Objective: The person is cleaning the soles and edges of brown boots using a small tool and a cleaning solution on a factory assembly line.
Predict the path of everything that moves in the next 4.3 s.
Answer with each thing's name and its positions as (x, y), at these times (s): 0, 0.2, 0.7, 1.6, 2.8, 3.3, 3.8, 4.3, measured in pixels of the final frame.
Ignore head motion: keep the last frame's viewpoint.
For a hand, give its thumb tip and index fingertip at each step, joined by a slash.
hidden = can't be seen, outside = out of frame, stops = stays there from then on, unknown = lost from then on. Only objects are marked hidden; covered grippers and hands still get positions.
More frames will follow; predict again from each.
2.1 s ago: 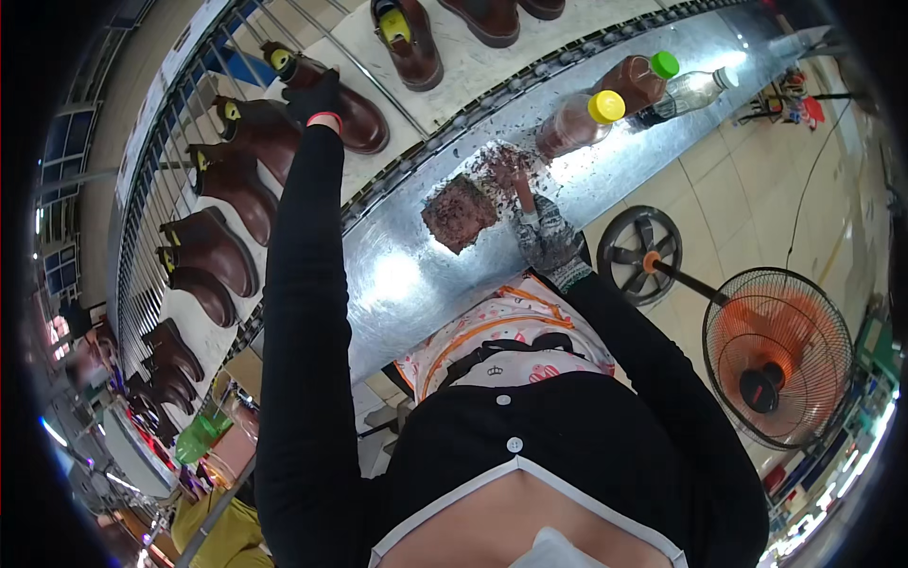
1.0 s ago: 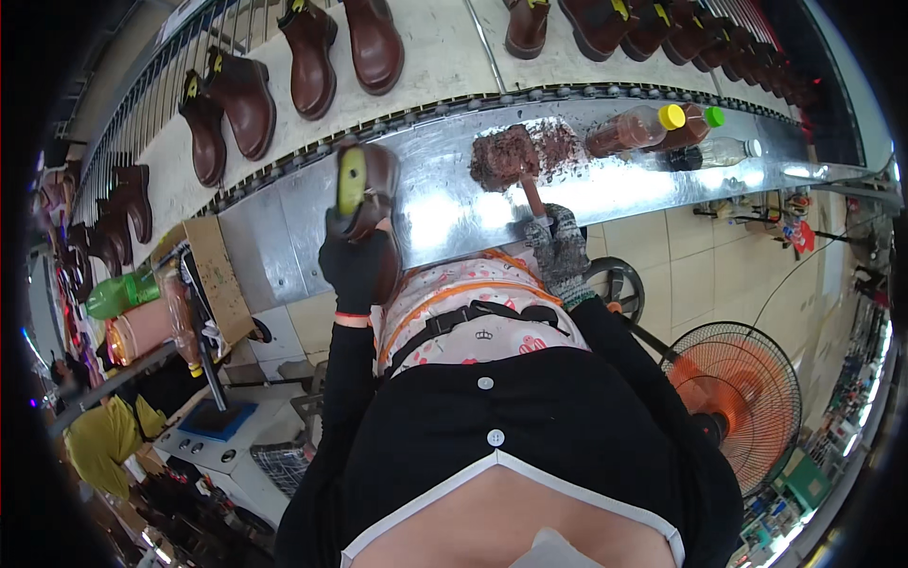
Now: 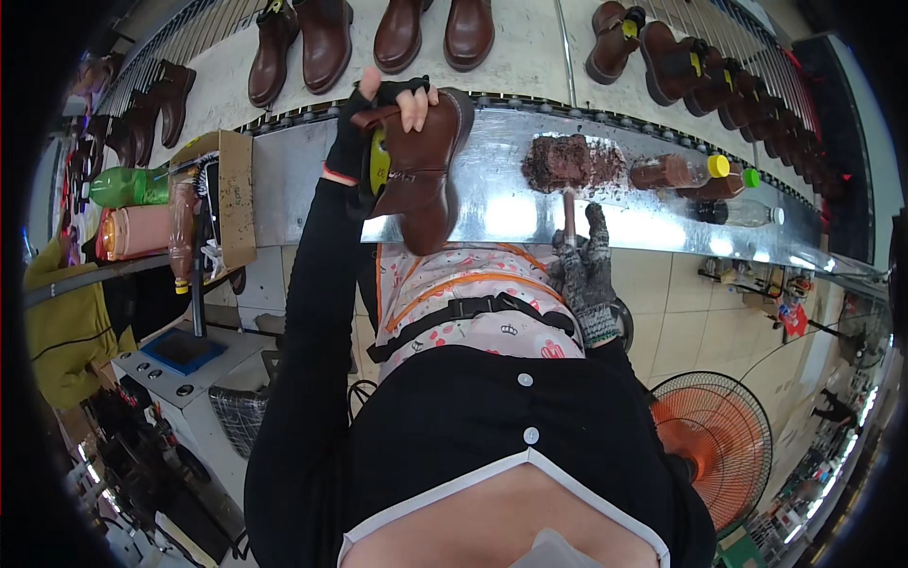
brown leather ankle boot: (421, 168) (426, 163) (438, 172) (437, 172) (389, 152) (385, 154) (382, 152) (402, 147)
syringe-like tool with brown tip: (569, 216) (577, 210) (560, 184) (544, 182) (461, 178) (464, 190) (488, 213) (514, 223)
left hand: (362, 69)/(400, 130) (346, 93)/(396, 161) (366, 109)/(411, 171) (372, 107)/(418, 173) (289, 99)/(337, 136) (279, 106)/(323, 133) (272, 109)/(314, 129) (287, 85)/(338, 93)
right hand: (566, 245)/(589, 213) (573, 240)/(588, 219) (583, 250)/(563, 192) (564, 267)/(548, 193) (487, 223)/(463, 185) (487, 207)/(464, 193) (513, 211)/(489, 219) (550, 220)/(514, 217)

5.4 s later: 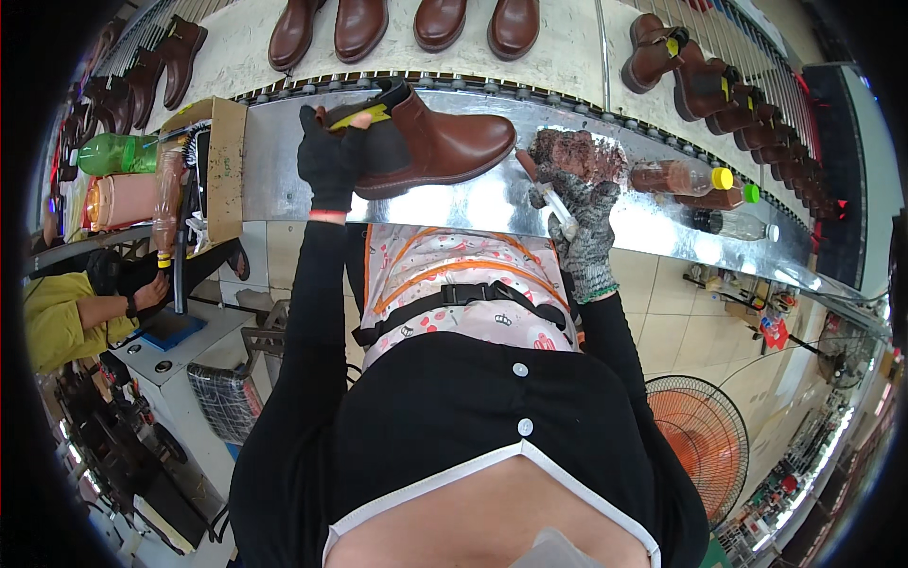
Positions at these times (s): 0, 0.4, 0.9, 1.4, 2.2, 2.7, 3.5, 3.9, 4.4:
brown leather ankle boot: (418, 142) (443, 164) (465, 173) (481, 163) (486, 131) (622, 30) (630, 34) stops
brown leather ankle boot: (514, 27) (514, 27) (514, 27) (514, 27) (514, 27) (514, 27) outside (516, 34) (425, 150)
syringe-like tool with brown tip: (545, 190) (543, 194) (546, 228) (576, 268) (635, 238) (603, 204) (602, 211) (605, 211) (608, 199)
left hand: (367, 113)/(319, 109) (405, 185)/(365, 168) (447, 222)/(434, 188) (464, 194)/(467, 179) (441, 142)/(457, 138) (621, 37)/(615, 32) (556, 15)/outside (535, 45)/(503, 23) (460, 153)/(426, 121)
right hand: (615, 179)/(547, 174) (613, 185)/(541, 182) (618, 213)/(545, 212) (629, 290)/(578, 258) (606, 277)/(643, 217) (592, 208)/(590, 204) (579, 207)/(600, 198) (582, 203)/(593, 199) (578, 187)/(595, 172)

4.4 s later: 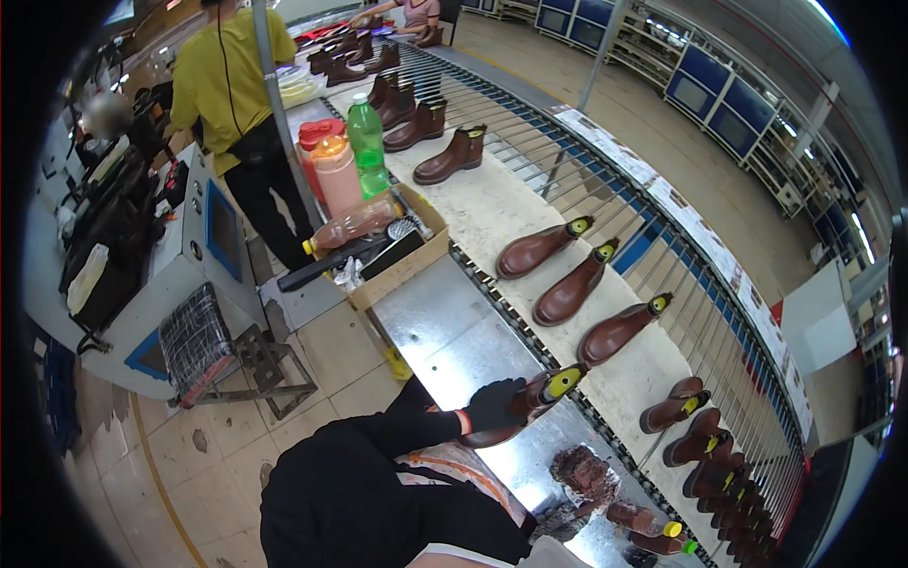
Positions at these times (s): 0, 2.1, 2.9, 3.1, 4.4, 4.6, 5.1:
brown leather ankle boot: (522, 406) (558, 445) (556, 446) (557, 445) (521, 369) (517, 365) (514, 362)
syringe-like tool with brown tip: (585, 510) (586, 514) (586, 502) (588, 501) (547, 443) (542, 451) (534, 467)
left hand: (528, 420)/(527, 384) (524, 409)/(532, 438) (521, 412)/(533, 442) (523, 413)/(534, 442) (497, 268)/(523, 319) (498, 263)/(521, 310) (504, 253)/(524, 296)
right hand: (571, 491)/(589, 489) (582, 539)/(590, 522) (572, 538)/(583, 504) (570, 534)/(585, 502) (555, 466)/(541, 446) (552, 469)/(535, 453) (534, 473)/(529, 463)

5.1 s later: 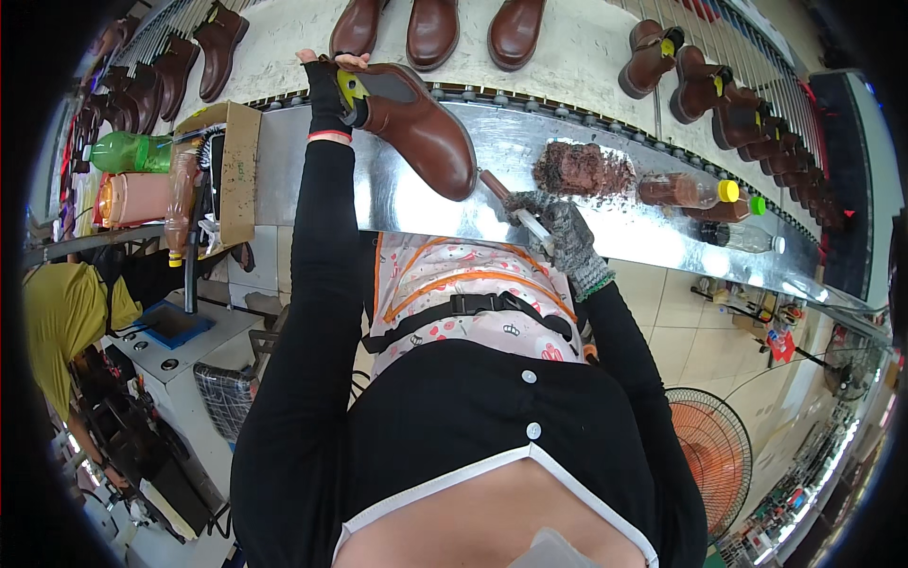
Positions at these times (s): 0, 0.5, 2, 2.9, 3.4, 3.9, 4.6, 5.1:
brown leather ankle boot: (409, 124) (424, 128) (466, 166) (475, 168) (482, 160) (492, 128) (623, 44) (627, 51)
brown leather ankle boot: (516, 31) (516, 31) (516, 31) (516, 31) (516, 31) (516, 31) (516, 31) (584, 8)
syringe-like tool with brown tip: (516, 207) (530, 210) (538, 199) (562, 258) (567, 268) (623, 239) (589, 222) (581, 228)
left hand: (291, 57)/(353, 64) (358, 47)/(358, 44) (437, 199)/(404, 173) (466, 226)/(452, 188) (471, 194)/(473, 175) (466, 168)/(464, 132) (614, 47)/(591, 29) (559, 51)/(526, 18)
right hand: (521, 214)/(510, 206) (595, 186)/(530, 192) (557, 204)/(535, 191) (604, 256)/(559, 251) (573, 302)/(567, 275) (600, 263)/(622, 220) (561, 227)/(581, 212) (554, 232)/(568, 225)

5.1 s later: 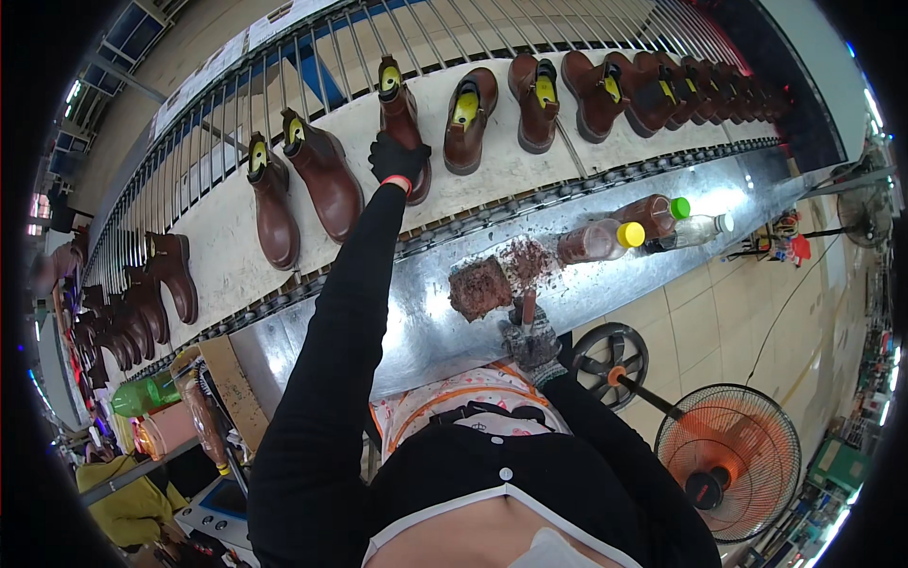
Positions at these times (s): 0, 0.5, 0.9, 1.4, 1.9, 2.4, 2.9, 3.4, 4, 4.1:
brown leather ankle boot: (402, 131) (374, 227) (369, 331) (358, 380) (353, 382) (358, 389) (360, 391) (355, 390) (331, 361) (330, 354)
syringe-like tool with brown tip: (528, 310) (530, 294) (532, 292) (511, 319) (511, 331) (477, 357) (451, 368) (431, 378) (384, 356) (380, 355)
left hand: (429, 151)/(385, 134) (394, 243)/(362, 220) (395, 353)/(354, 334) (326, 253)/(370, 253) (275, 294)/(329, 330) (278, 378)/(340, 388) (284, 385)/(348, 391) (278, 374)/(343, 385) (244, 317)/(292, 347) (242, 315)/(287, 342)
right hand: (505, 327)/(515, 312) (509, 318)/(517, 297) (519, 311)/(522, 299) (511, 342)/(520, 310) (511, 351)/(522, 316) (499, 404)/(486, 342) (492, 397)/(446, 376) (466, 424)/(440, 383) (416, 395)/(400, 351) (410, 390)/(394, 353)

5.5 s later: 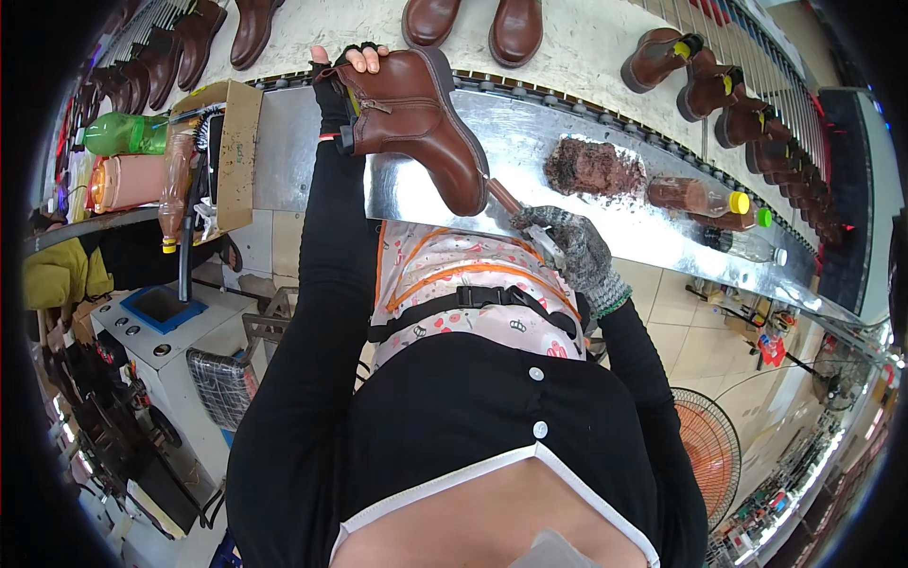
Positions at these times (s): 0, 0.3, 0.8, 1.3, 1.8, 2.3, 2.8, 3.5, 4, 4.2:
brown leather ankle boot: (413, 124) (421, 121) (447, 117) (448, 129) (474, 162) (491, 174) (512, 166) (522, 146) (622, 42) (611, 25)
syringe-like tool with brown tip: (524, 219) (534, 225) (554, 212) (569, 201) (568, 202) (570, 236) (598, 273) (623, 279) (621, 214) (611, 216)
left hand: (311, 52)/(353, 74) (314, 45)/(362, 62) (382, 30)/(392, 32) (397, 68)/(361, 63) (437, 173)/(389, 141) (465, 210)/(467, 182) (495, 191)/(487, 164) (491, 153)/(495, 149) (614, 43)/(605, 40) (623, 39)/(598, 23)
right hand: (554, 226)/(520, 221) (552, 231)/(529, 222) (627, 203)/(555, 199) (640, 199)/(575, 188) (638, 200)/(566, 190) (631, 229)/(566, 226) (629, 282)/(594, 272) (632, 304)/(631, 261) (599, 212)/(604, 206) (588, 214)/(594, 206)

